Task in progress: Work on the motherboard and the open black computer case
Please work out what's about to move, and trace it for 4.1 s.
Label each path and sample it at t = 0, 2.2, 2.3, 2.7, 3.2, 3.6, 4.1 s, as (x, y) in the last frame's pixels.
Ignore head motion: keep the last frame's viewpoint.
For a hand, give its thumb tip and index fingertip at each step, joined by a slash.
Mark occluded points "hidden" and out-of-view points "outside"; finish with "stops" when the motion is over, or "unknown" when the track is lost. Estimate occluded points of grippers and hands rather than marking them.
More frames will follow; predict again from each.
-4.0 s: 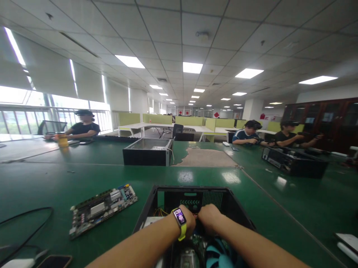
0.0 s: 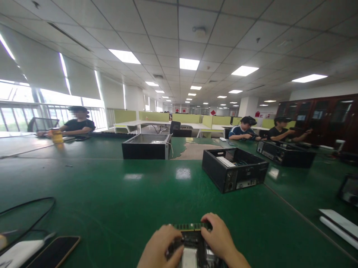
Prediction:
motherboard: (193, 252) hidden hidden (137, 206) (110, 196) stops
right hand: (205, 229)/(201, 224) (216, 212)/(215, 212) (218, 211)/(216, 212) (218, 211)/(216, 213) (217, 211)/(215, 210) (223, 174)/(225, 169) (222, 167)/(228, 166)

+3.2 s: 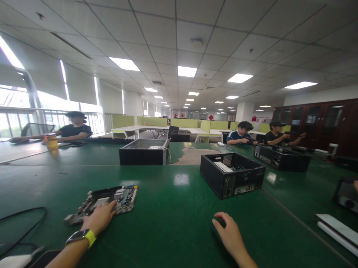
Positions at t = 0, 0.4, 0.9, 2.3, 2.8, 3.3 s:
open black computer case with blue fan: (232, 174) (232, 174) (232, 174) (238, 207) (227, 215) (191, 224)
left hand: (114, 210)/(117, 203) (115, 212)/(115, 201) (120, 211)/(120, 198) (209, 199)/(214, 198) (208, 227)/(202, 231) (167, 255)/(170, 260)
right hand: (215, 218)/(214, 217) (221, 179)/(223, 175) (220, 173)/(226, 171) (204, 220)/(214, 212) (217, 193)/(225, 202) (203, 222)/(200, 211)

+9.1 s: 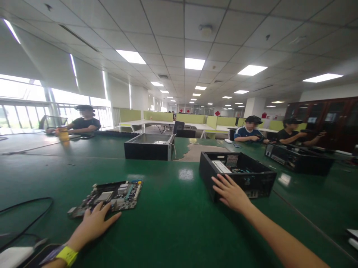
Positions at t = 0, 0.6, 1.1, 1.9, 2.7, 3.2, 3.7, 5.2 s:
motherboard: (109, 198) (162, 222) (197, 250) (192, 256) (192, 256) (192, 251) hidden (121, 197)
green RAM stick: hidden hidden (191, 227) (187, 231) (186, 230) (182, 224) (182, 224) hidden
left hand: (118, 214)/(110, 204) (160, 264)/(164, 238) (185, 252)/(189, 242) (171, 229)/(175, 233) (170, 231)/(175, 230) outside unknown
right hand: (220, 200)/(212, 189) (205, 209)/(207, 197) (203, 236)/(201, 226) (206, 235)/(202, 236) (206, 235)/(201, 235) (205, 223)/(202, 227) (219, 207)/(220, 218) (212, 217)/(216, 228)

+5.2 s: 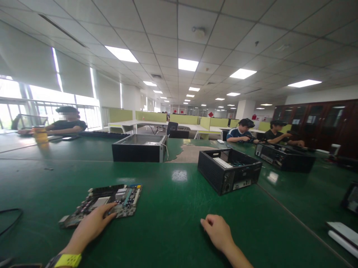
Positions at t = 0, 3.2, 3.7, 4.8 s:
motherboard: (105, 204) (96, 203) stops
open black computer case with blue fan: (229, 170) (229, 170) (228, 173) (193, 230)
left hand: (115, 211)/(115, 203) (104, 211)/(104, 204) (136, 194)/(135, 189) (179, 245)/(177, 243)
right hand: (203, 219)/(207, 231) (219, 170)/(227, 164) (219, 174)/(228, 171) (201, 221)/(204, 213)

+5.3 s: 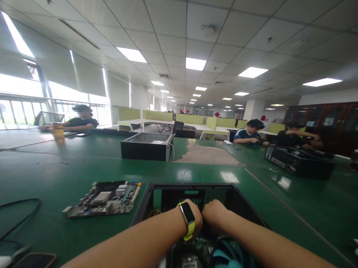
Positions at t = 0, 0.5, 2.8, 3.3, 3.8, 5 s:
motherboard: (106, 199) (106, 199) hidden (151, 216) (198, 253) (194, 261)
open black computer case with blue fan: (199, 231) (199, 231) (238, 191) (243, 171) stops
right hand: (212, 232)/(208, 222) (212, 224)/(210, 217) (215, 210)/(209, 200) (214, 197)/(215, 185) (203, 251)/(198, 230) (204, 237)/(199, 232)

